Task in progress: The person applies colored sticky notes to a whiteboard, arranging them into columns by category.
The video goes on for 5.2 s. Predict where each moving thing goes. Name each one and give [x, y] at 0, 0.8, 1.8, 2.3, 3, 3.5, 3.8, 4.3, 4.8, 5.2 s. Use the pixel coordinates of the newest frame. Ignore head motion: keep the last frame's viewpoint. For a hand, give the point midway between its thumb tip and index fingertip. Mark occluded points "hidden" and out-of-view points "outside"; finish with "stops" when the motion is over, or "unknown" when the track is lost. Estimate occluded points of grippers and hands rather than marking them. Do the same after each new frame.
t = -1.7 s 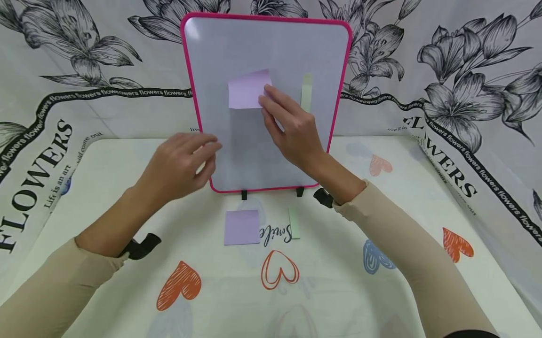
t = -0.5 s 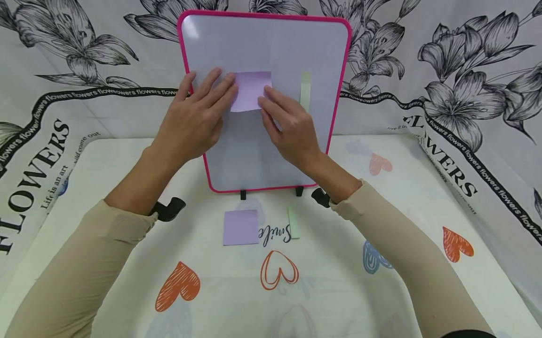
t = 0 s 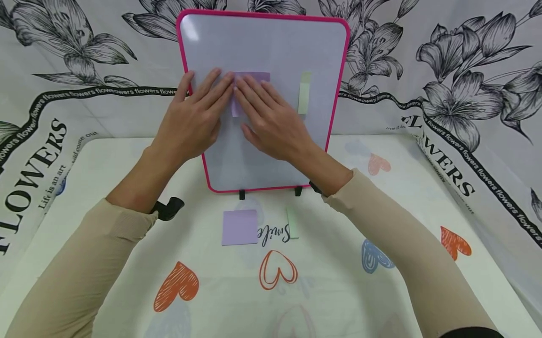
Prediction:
right hand: [232, 105] [252, 97] [257, 111] [260, 155] [251, 227] [247, 235] [248, 234] [247, 234] [244, 231] [241, 230]

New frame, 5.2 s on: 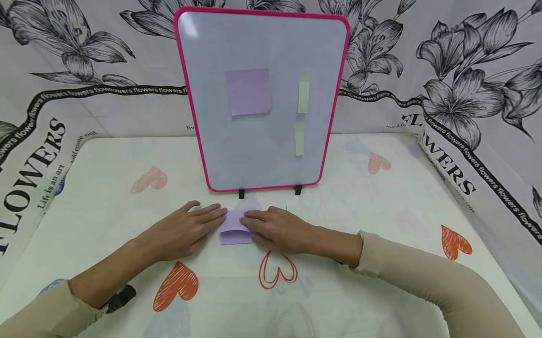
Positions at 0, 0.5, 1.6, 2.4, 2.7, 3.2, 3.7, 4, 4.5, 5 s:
purple square sticky note: [237, 221] [238, 223] [240, 180] [240, 147] [243, 143] stops
left hand: [210, 226] [210, 226] [209, 226] [209, 226] [209, 226] [209, 226] [212, 219] [215, 172] [219, 150] [218, 147]
right hand: [241, 230] [240, 227] [244, 186] [250, 158] [250, 154] [251, 153] [252, 153] [254, 153] [254, 154] [251, 146]

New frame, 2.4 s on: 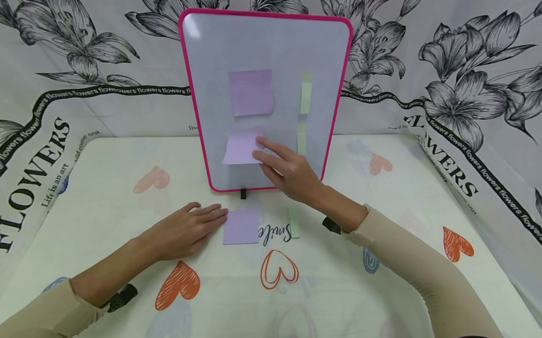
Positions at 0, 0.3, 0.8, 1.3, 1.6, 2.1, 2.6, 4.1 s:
left hand: [211, 226] [211, 226] [212, 226] [214, 219] [218, 172] [222, 150] [220, 147] [217, 147]
right hand: [252, 159] [253, 154] [254, 153] [255, 153] [256, 153] [256, 154] [254, 147] unknown

